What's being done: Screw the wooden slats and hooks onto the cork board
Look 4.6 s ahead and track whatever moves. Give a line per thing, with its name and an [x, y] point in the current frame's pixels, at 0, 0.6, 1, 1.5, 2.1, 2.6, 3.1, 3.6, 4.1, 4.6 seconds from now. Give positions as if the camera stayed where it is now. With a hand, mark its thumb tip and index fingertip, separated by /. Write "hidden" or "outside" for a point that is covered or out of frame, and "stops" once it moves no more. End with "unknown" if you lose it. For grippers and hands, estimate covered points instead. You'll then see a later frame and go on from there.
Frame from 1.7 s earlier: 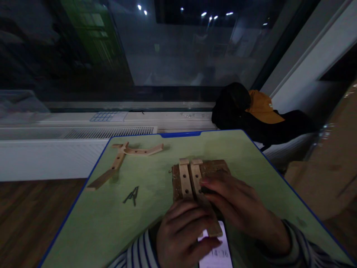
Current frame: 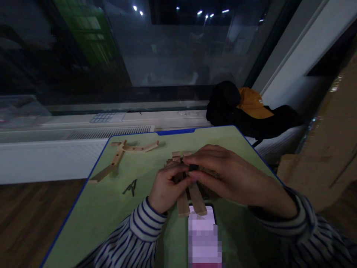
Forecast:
left hand: [195, 176]/[192, 172] [193, 178]/[192, 180] [195, 178]/[195, 176] [191, 178]/[192, 176] [193, 178]/[193, 186] [190, 178]/[191, 176] [191, 180]/[193, 188] [194, 180]/[193, 177] [191, 178]/[190, 185] [193, 179]/[194, 177]
right hand: [192, 175]/[181, 165] [187, 178]/[183, 172] [192, 177]/[180, 175] [186, 174]/[184, 172] [190, 177]/[186, 176] [188, 176]/[181, 175] [190, 178]/[186, 176] [192, 180]/[183, 181] [185, 175]/[183, 170] [191, 177]/[183, 175]

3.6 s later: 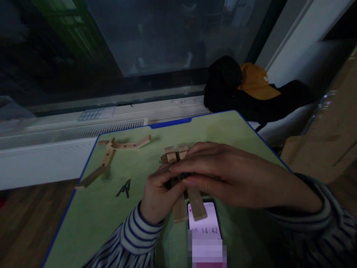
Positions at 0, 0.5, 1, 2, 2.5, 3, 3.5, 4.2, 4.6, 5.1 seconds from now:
dark-handled screwdriver: [185, 176] [183, 167] [182, 173] [189, 172] [191, 170] [190, 170] [187, 174] [190, 168] [192, 166] [187, 164]
left hand: [190, 178]/[189, 174] [187, 176]/[187, 183] [190, 177]/[191, 175] [208, 216]/[204, 209] [208, 220]/[204, 208] [197, 214]/[200, 198] [196, 217]/[199, 200] [196, 217]/[199, 198] [193, 214]/[195, 195] [188, 177]/[185, 172]
right hand: [185, 184]/[175, 186] [177, 177]/[175, 170] [183, 181]/[174, 177] [198, 178]/[176, 169] [199, 177]/[192, 176] [194, 178]/[181, 173] [191, 179]/[181, 174] [198, 173]/[179, 168] [194, 172]/[186, 170] [186, 175]/[176, 168]

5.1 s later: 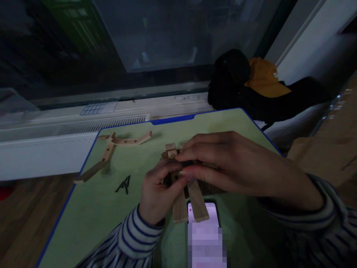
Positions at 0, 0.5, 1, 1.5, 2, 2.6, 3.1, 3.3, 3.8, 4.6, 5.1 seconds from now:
dark-handled screwdriver: [189, 163] [187, 169] [186, 175] [187, 170] hidden hidden [189, 176] [189, 174] [189, 169] [186, 175] [188, 171]
left hand: [189, 177]/[186, 171] [189, 177]/[192, 185] [192, 176]/[191, 177] [188, 176]/[189, 172] [191, 175]/[195, 182] [191, 179]/[196, 183] [191, 180]/[193, 173] [191, 180]/[194, 185] [187, 178]/[185, 176] [184, 177]/[189, 171] [188, 176]/[192, 179]
right hand: [187, 175]/[177, 167] [190, 182]/[182, 177] [189, 185]/[177, 182] [183, 182]/[183, 171] [185, 178]/[187, 174] [189, 183]/[182, 184] [188, 191]/[175, 184] [187, 186]/[177, 183] [183, 183]/[183, 172] [184, 185]/[177, 173] [186, 179]/[184, 174]

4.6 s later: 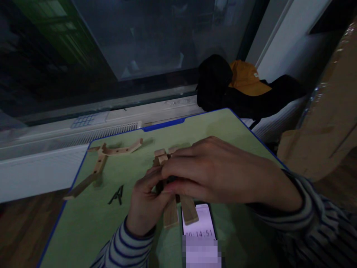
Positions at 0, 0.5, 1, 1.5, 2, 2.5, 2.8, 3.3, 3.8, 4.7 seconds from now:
left hand: [175, 182]/[179, 174] [178, 180]/[182, 183] [178, 182]/[178, 178] [178, 181]/[182, 180] [178, 181]/[182, 175] [178, 180]/[177, 178] [179, 181]/[183, 181] [179, 180]/[180, 177] stops
right hand: [169, 190]/[164, 179] [171, 184]/[171, 179] [173, 188]/[153, 174] [171, 183]/[174, 178] [173, 186]/[169, 190] [173, 185]/[166, 176] [176, 183]/[175, 183] [175, 187]/[166, 183] [170, 185]/[173, 179] [171, 185]/[169, 177]

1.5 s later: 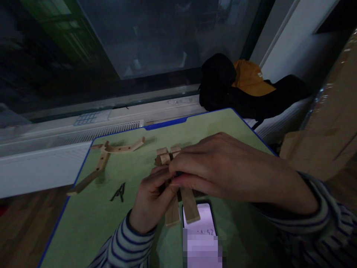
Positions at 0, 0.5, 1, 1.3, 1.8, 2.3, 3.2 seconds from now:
right hand: [174, 183]/[176, 178] [176, 186]/[171, 189] [175, 185]/[169, 175] [179, 183]/[177, 183] [177, 187]/[168, 183] [173, 185]/[176, 179] [174, 185]/[171, 177]

